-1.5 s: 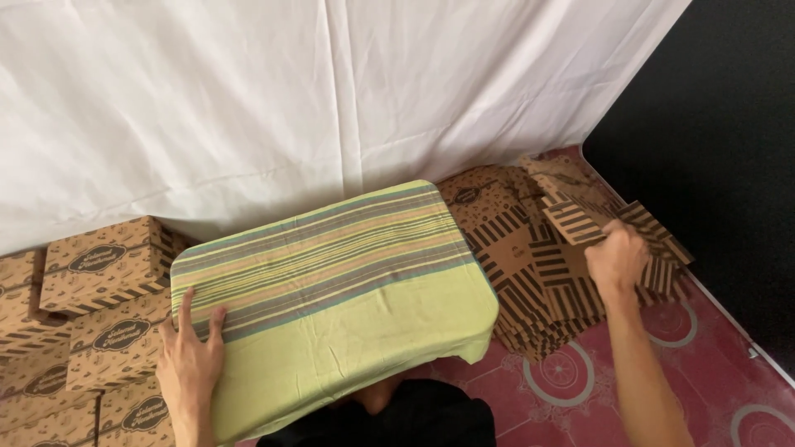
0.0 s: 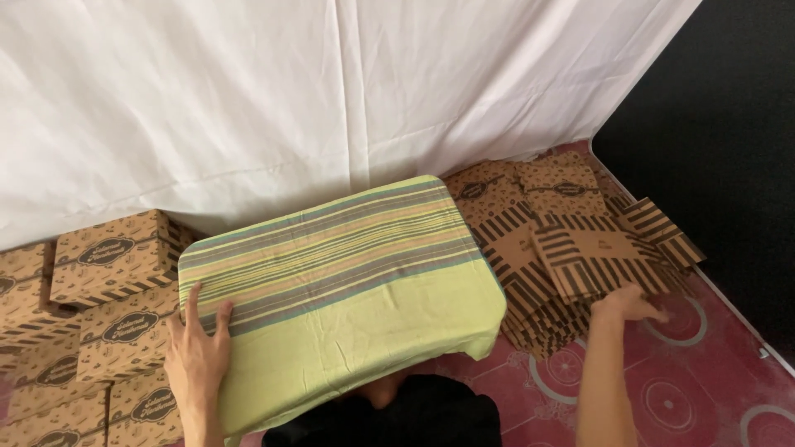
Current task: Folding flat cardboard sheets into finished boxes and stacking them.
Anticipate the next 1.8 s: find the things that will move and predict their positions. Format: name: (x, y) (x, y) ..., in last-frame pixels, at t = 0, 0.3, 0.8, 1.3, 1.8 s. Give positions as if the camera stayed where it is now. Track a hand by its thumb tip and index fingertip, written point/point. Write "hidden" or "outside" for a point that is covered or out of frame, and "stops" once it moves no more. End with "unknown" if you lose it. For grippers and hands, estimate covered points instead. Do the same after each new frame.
flat brown cardboard box sheet with stripes: (584, 233) (586, 222) (609, 221) stops
right hand: (649, 280)/(666, 314) (611, 270)/(635, 262) (571, 310)/(580, 295) (580, 304)/(589, 309) (594, 317)/(627, 337)

